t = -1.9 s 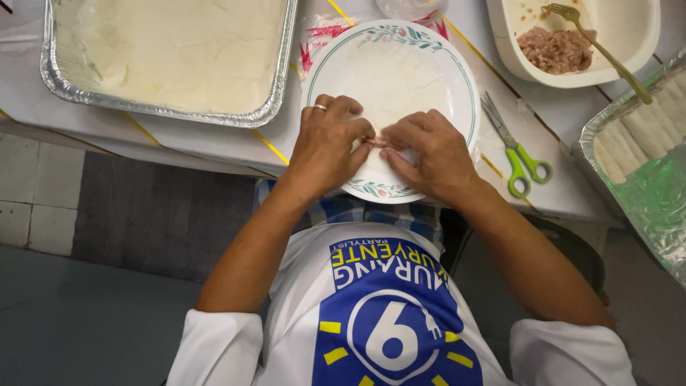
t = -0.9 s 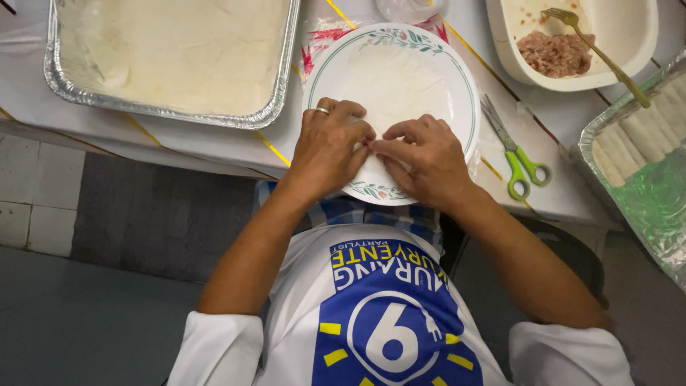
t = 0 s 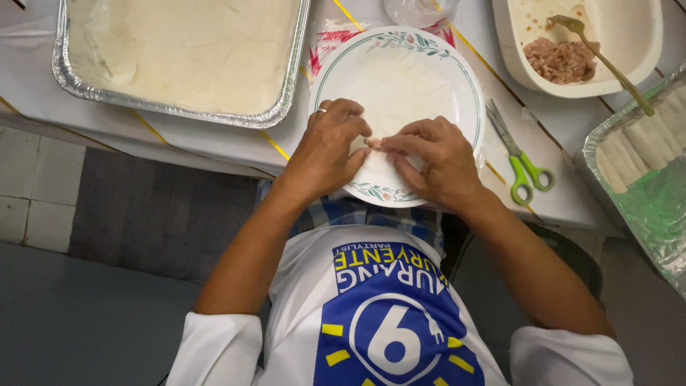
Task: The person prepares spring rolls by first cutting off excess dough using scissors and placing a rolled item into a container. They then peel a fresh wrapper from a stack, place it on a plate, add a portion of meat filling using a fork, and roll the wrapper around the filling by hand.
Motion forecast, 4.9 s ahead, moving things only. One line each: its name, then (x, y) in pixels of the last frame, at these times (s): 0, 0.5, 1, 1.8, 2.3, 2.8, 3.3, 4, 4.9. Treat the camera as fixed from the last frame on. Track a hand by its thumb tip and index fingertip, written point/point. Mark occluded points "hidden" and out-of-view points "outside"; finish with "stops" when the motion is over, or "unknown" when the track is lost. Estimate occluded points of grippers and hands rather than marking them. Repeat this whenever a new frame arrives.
strip of pink meat filling: (376, 144) (376, 144) (371, 143) (379, 145) (377, 144) (382, 144) (374, 144) (386, 146) (393, 146)
left hand: (362, 148)/(367, 136) (358, 149)/(369, 143) (359, 148)/(365, 146) (370, 147)/(373, 145) (359, 148)/(366, 144) (365, 154)/(370, 142) (365, 151)/(371, 142) (375, 150)/(379, 147) (384, 152)/(386, 146)
right hand: (393, 150)/(385, 142) (389, 153)/(383, 143) (377, 144)/(377, 139) (387, 149)/(385, 140) (383, 146)/(383, 141) (384, 147)/(386, 139) (381, 149)/(379, 140) (394, 151)/(391, 140) (405, 147)/(401, 143)

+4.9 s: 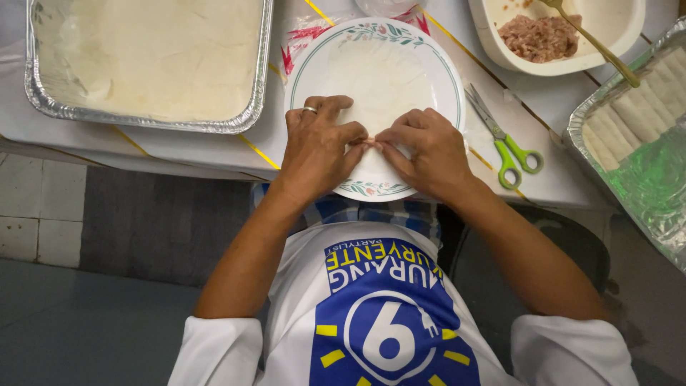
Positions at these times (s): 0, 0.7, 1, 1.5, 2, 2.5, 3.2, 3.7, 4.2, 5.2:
right hand: (382, 141)/(378, 136) (384, 147)/(380, 135) (383, 145)/(377, 137) (391, 145)/(383, 139) (386, 140)/(380, 137) (387, 141)/(382, 132) (392, 148)/(385, 134) (404, 139)/(395, 133) (390, 145)/(384, 137) (384, 138)/(380, 132)

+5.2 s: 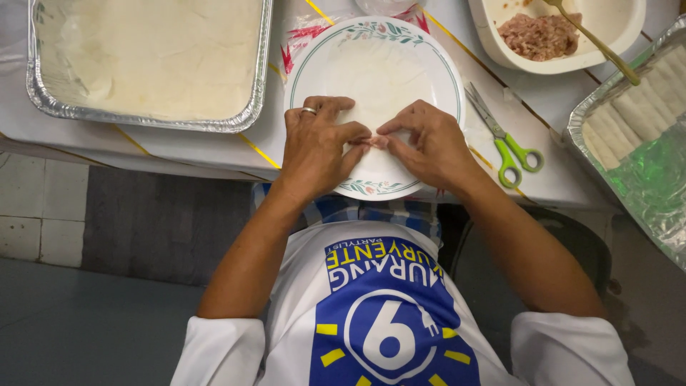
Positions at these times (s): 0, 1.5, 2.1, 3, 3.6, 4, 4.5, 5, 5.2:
strip of pink meat filling: (371, 140) (369, 142) (372, 141) (355, 139) (360, 139) (365, 141) stops
left hand: (362, 147)/(366, 140) (362, 149)/(365, 134) (361, 150)/(364, 138) (351, 143)/(354, 138) (350, 142)/(354, 137) (349, 143)/(358, 138) (354, 146)/(359, 137) stops
right hand: (384, 137)/(380, 131) (413, 133)/(403, 117) (390, 142)/(385, 134) (368, 140)/(362, 137) (374, 142)/(369, 138) (383, 141)/(376, 135) (389, 144)/(384, 138) (387, 145)/(383, 139) (385, 143)/(380, 134)

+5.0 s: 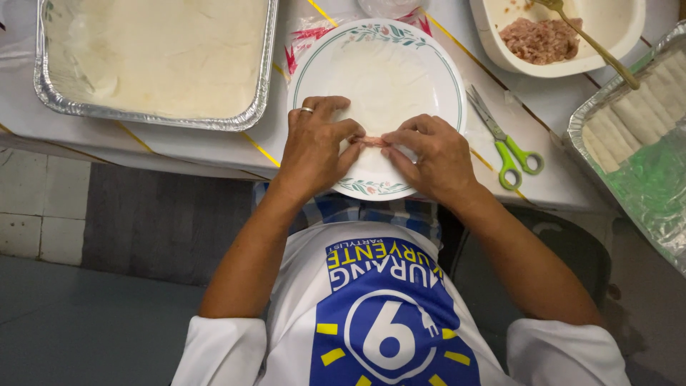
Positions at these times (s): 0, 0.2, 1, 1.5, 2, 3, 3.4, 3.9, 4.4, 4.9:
strip of pink meat filling: (371, 140) (370, 140) (369, 142) (363, 139) (358, 139) (360, 138) (356, 139) (371, 140) stops
left hand: (357, 144)/(360, 137) (357, 145)/(361, 138) (358, 151)/(360, 133) (344, 141)/(349, 132) (346, 141)/(349, 140) (344, 135)/(354, 123) (342, 133)/(350, 121) (352, 135)/(356, 122) stops
right hand: (389, 145)/(385, 139) (387, 143)/(382, 134) (388, 147)/(387, 127) (374, 144)/(369, 134) (361, 139)/(364, 135) (365, 147)/(365, 132) (360, 141)/(358, 130) (449, 137)/(456, 112) (555, 44)/(560, 23) (542, 37)/(546, 29)

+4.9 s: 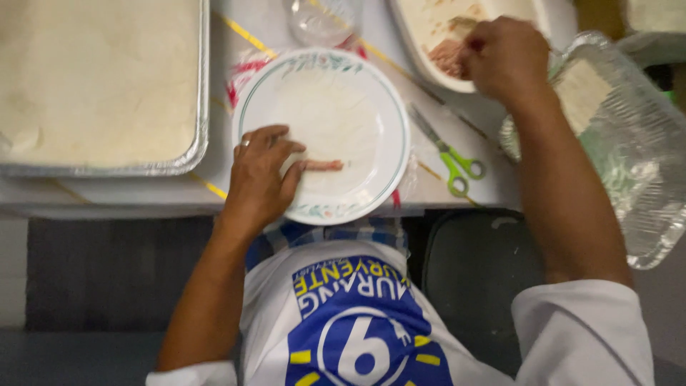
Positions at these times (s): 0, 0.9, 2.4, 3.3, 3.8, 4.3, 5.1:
left hand: (300, 163)/(301, 148) (298, 164)/(299, 149) (299, 163)/(303, 154) (305, 172)/(308, 158) (306, 172)/(307, 157) (305, 172)/(310, 164) (308, 171)/(310, 166)
right hand: (466, 54)/(469, 46) (480, 43)/(477, 36) (348, 164)/(341, 161) (344, 167)/(340, 158) (361, 165)/(352, 156) (341, 168)/(339, 162) (339, 170)/(338, 156)

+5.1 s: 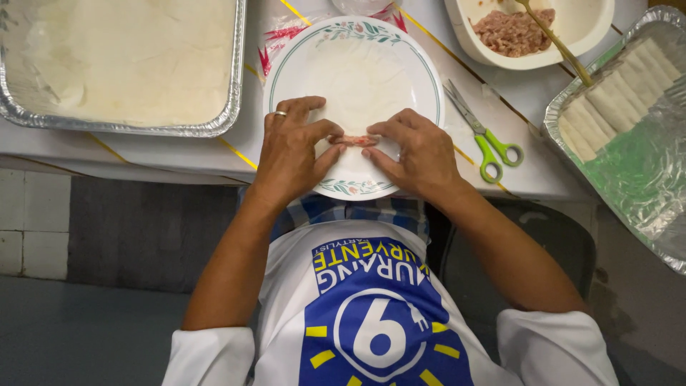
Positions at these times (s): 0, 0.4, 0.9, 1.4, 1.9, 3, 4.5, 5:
left hand: (338, 144)/(340, 139) (336, 147)/(339, 136) (336, 147)/(339, 136) (336, 146)/(337, 138) (336, 144)/(340, 139) (337, 148)/(339, 133) (328, 164)/(336, 128) (331, 157)/(332, 149)
right hand: (370, 145)/(370, 130) (374, 148)/(369, 121) (379, 147)/(374, 130) (368, 144)/(365, 134) (361, 142)/(357, 136) (409, 133)/(398, 114) (365, 163)/(361, 138) (350, 168)/(349, 144)

